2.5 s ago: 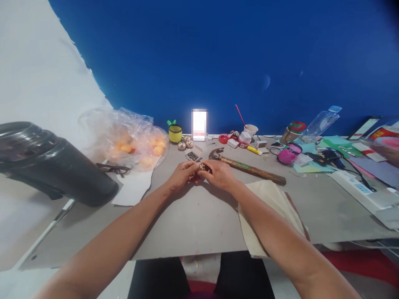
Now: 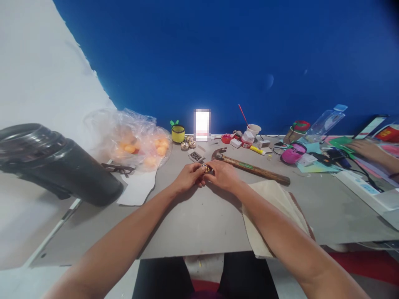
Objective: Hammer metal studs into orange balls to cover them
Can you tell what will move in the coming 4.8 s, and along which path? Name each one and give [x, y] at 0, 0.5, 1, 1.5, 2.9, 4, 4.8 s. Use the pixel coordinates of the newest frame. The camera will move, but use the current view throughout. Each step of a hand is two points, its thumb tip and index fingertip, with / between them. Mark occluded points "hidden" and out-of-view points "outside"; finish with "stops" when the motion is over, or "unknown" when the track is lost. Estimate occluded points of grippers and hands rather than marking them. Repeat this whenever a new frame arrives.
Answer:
right hand: [204, 174]/[205, 170] [204, 176]/[203, 169] [204, 175]/[205, 173] [205, 177]/[204, 173] [202, 177]/[202, 168] [200, 177]/[199, 167] [202, 178]/[197, 164]

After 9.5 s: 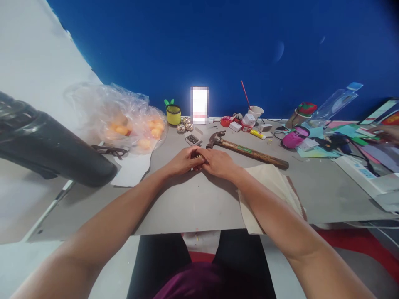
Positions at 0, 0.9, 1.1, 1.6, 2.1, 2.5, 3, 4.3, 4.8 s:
left hand: [206, 160]/[204, 158] [205, 152]/[204, 150] [205, 152]/[204, 151] [203, 150]/[202, 146] [204, 151]/[203, 147] [202, 153]/[202, 149] [204, 151]/[196, 157] unknown
right hand: [201, 161]/[196, 154] [200, 159]/[196, 151] [200, 159]/[194, 147] [200, 158]/[196, 151] [198, 160]/[193, 144] [213, 146]/[213, 139] [220, 145]/[225, 142] [222, 142]/[223, 137] [222, 141]/[221, 136]

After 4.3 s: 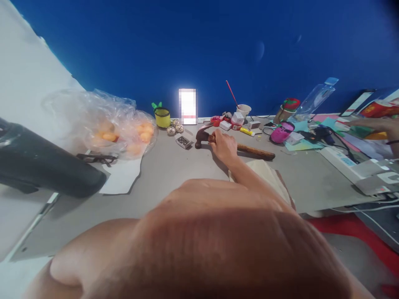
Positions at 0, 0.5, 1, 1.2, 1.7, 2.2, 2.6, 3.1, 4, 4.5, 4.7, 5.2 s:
metal-studded ball: hidden hidden [209, 211] [198, 151] [184, 151] stops
wooden-handled claw hammer: [234, 146] [234, 146] [234, 146] [234, 146] [233, 140] [225, 139] stops
right hand: [213, 142]/[214, 137] [213, 141]/[211, 136] [210, 143]/[212, 141] [210, 143]/[213, 141] [211, 137]/[213, 137] [205, 139]/[206, 141] [206, 139]/[206, 141] [205, 138]/[206, 141] [205, 140]/[205, 142] [208, 137]/[208, 137] stops

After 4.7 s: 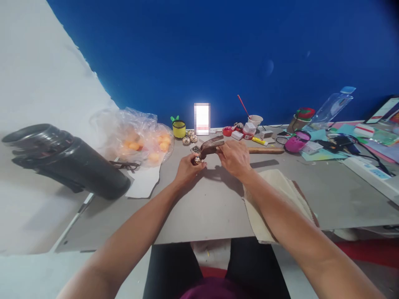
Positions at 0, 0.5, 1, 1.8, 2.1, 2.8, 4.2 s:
metal-studded ball: [196, 159] [198, 158] [196, 160] [197, 158] [198, 160] [206, 162] [194, 150]
wooden-handled claw hammer: [241, 149] [239, 147] [238, 151] [242, 148] [255, 154] stops
left hand: [207, 164]/[203, 162] [205, 164]/[202, 162] [201, 165]/[200, 162] [203, 164]/[201, 159] [207, 166]/[204, 156] [206, 157]/[210, 159] [201, 156]/[197, 143]
right hand: [220, 149]/[220, 149] [220, 147]/[221, 148] [218, 150]/[218, 151] [224, 146]/[224, 146] [230, 150]/[231, 146] [228, 153]/[229, 151] [228, 153]/[229, 151]

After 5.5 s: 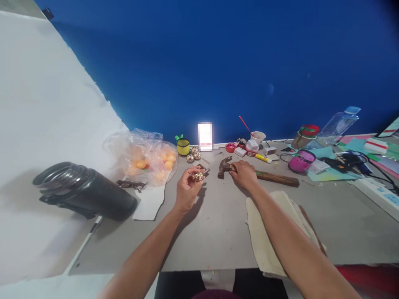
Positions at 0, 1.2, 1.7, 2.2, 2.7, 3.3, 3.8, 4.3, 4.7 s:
metal-studded ball: [197, 176] [194, 176] [195, 174] [194, 174] [190, 175] [191, 174] [186, 171] [188, 155] [189, 153]
left hand: [205, 182]/[200, 174] [200, 179]/[196, 170] [198, 180]/[195, 168] [200, 178]/[197, 171] [199, 175]/[195, 171] [200, 176]/[194, 173] [193, 173]/[188, 169] [193, 157]/[188, 153] [193, 152]/[185, 149]

